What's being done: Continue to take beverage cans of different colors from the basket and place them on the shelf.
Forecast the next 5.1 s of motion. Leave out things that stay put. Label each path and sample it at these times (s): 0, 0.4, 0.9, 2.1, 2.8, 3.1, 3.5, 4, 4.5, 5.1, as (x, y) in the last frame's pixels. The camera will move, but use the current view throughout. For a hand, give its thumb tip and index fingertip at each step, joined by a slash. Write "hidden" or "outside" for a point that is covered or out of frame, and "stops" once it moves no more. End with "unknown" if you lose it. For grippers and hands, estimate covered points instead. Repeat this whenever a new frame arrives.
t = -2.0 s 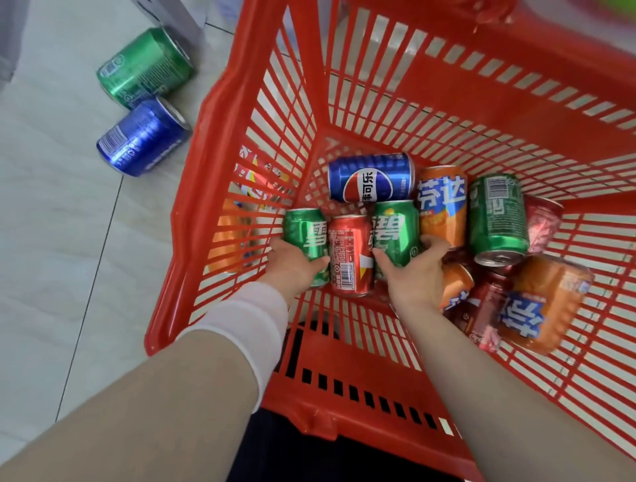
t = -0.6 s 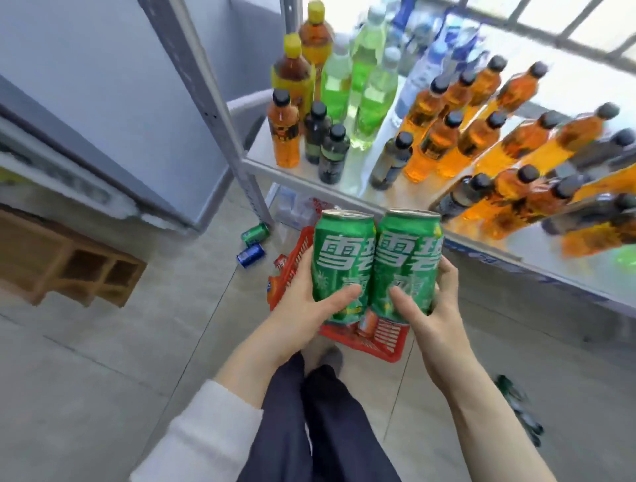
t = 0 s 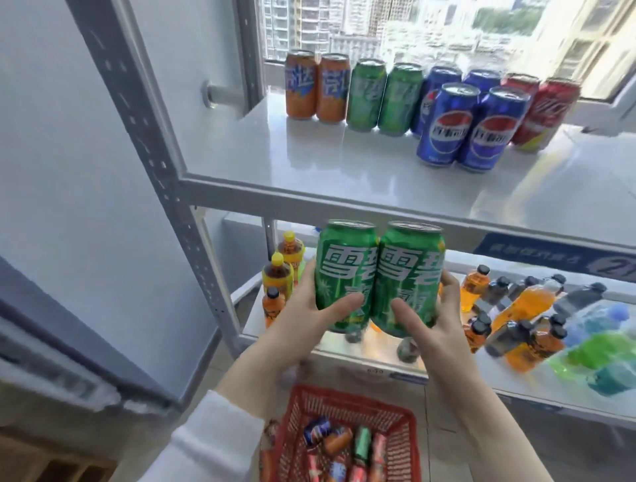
green Sprite can: (346, 276) (339, 160) (346, 87) (355, 121) (366, 119) stops
green Sprite can: (407, 278) (403, 172) (398, 95) (393, 122) (402, 122) stops
left hand: (369, 295)/(350, 259) (354, 188)/(341, 151) (360, 109)/(345, 75) (363, 141)/(354, 108) (373, 140)/(365, 106) (372, 141)/(368, 107) (369, 140)/(370, 106) (365, 142)/(370, 108) (366, 142)/(365, 112) (363, 135)/(348, 82)
right hand: (387, 304)/(419, 261) (374, 203)/(413, 164) (380, 115)/(406, 36) (385, 135)/(391, 81) (394, 133)/(407, 78) (395, 135)/(409, 81) (396, 133)/(411, 77) (397, 133)/(411, 79) (396, 134)/(410, 82) (400, 128)/(426, 60)

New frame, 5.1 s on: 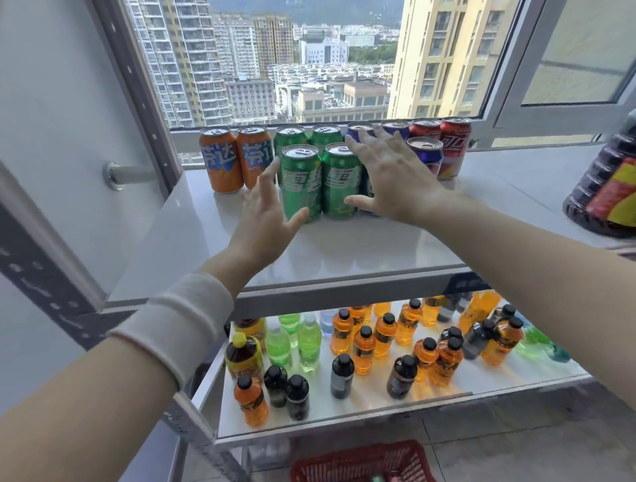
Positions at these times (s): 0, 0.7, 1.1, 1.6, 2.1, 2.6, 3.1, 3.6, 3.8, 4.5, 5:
left hand: (307, 209)/(277, 160) (424, 329)/(390, 256) outside/(422, 426) outside outside outside outside outside outside outside outside
right hand: (343, 196)/(348, 130) (484, 366)/(491, 267) outside/(515, 467) outside outside outside outside outside outside outside outside

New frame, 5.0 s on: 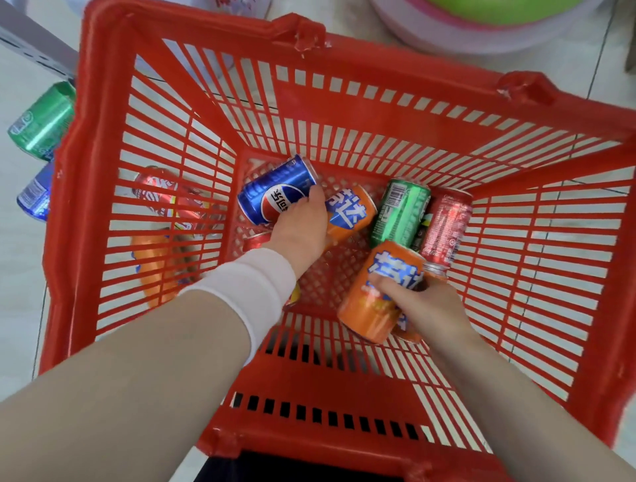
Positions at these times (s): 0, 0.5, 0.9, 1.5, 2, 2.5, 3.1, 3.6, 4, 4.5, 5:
orange Fanta can: (344, 213) (337, 244) hidden hidden hidden hidden hidden hidden hidden hidden hidden
orange Fanta can: (382, 291) (404, 296) hidden hidden hidden hidden hidden hidden hidden hidden hidden
left hand: (331, 240)/(317, 196) (349, 273)/(314, 233) unknown
right hand: (368, 274)/(385, 279) (390, 285)/(406, 274) unknown

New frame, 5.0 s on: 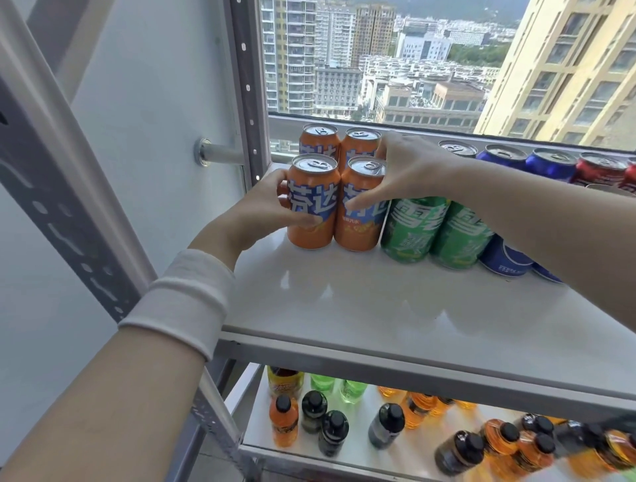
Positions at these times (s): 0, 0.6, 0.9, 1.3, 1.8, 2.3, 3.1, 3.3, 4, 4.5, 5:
left hand: (317, 223)/(309, 181) (324, 226)/(311, 175) (325, 227)/(311, 177) (328, 226)/(311, 173) (325, 207)/(280, 152) (459, 337)/(403, 253) unknown
right hand: (342, 205)/(376, 160) (356, 209)/(356, 154) (356, 209)/(357, 155) (355, 210)/(358, 154) (363, 200)/(384, 136) (611, 443)/(628, 310) unknown

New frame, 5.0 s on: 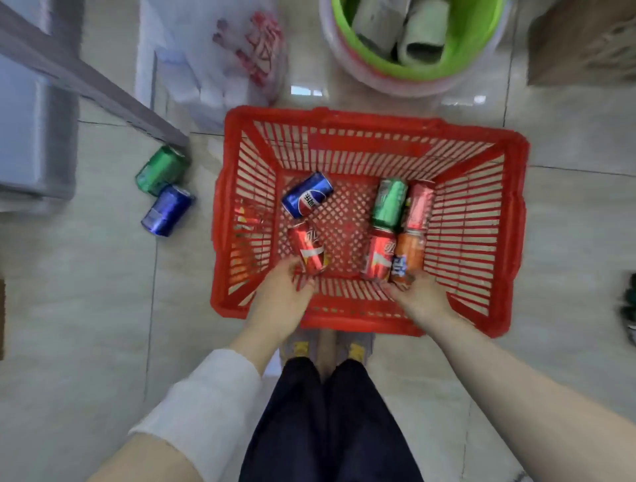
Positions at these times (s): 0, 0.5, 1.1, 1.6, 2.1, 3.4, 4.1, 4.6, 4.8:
red Coca-Cola can: (309, 247) (307, 245) (313, 251) (333, 263) hidden hidden hidden hidden hidden
red Coca-Cola can: (380, 255) (376, 253) (373, 256) (420, 276) hidden hidden hidden hidden hidden
left hand: (310, 276)/(306, 259) (321, 246)/(291, 243) (332, 251)/(305, 250) (358, 268)/(336, 253) unknown
right hand: (383, 281)/(398, 275) (366, 254)/(384, 258) (351, 246)/(372, 258) (394, 254)/(397, 267) unknown

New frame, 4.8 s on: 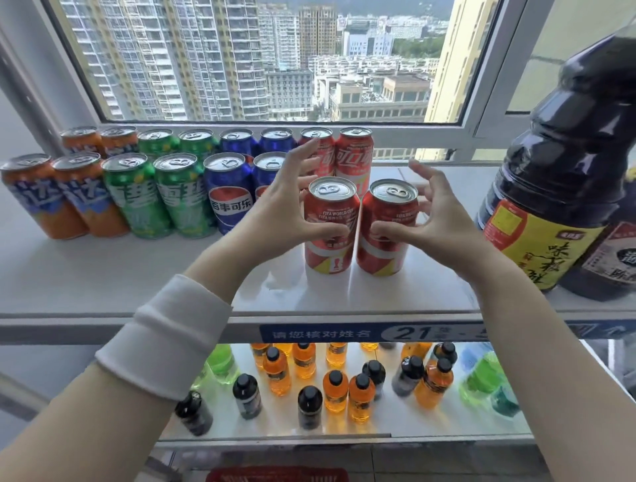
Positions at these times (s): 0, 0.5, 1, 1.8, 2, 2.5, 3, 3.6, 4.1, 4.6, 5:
red Coca-Cola can: (331, 226) (335, 215) (326, 194) (325, 195) (325, 197) (325, 197) (325, 197) hidden hidden hidden hidden
red Coca-Cola can: (387, 227) (386, 216) (377, 194) (369, 196) (368, 198) (368, 198) (368, 198) hidden hidden hidden hidden
left hand: (351, 231)/(323, 142) (346, 214)/(356, 166) (333, 191)/(343, 150) (330, 193)/(344, 150) (340, 189)/(344, 135) (309, 211)/(312, 158) (230, 413)/(232, 327) outside outside outside outside
right hand: (372, 226)/(404, 161) (370, 206)/(390, 165) (360, 186)/(381, 151) (358, 186)/(367, 150) (356, 181)/(395, 136) (345, 222)/(400, 168) (293, 431)/(348, 352) outside outside outside outside

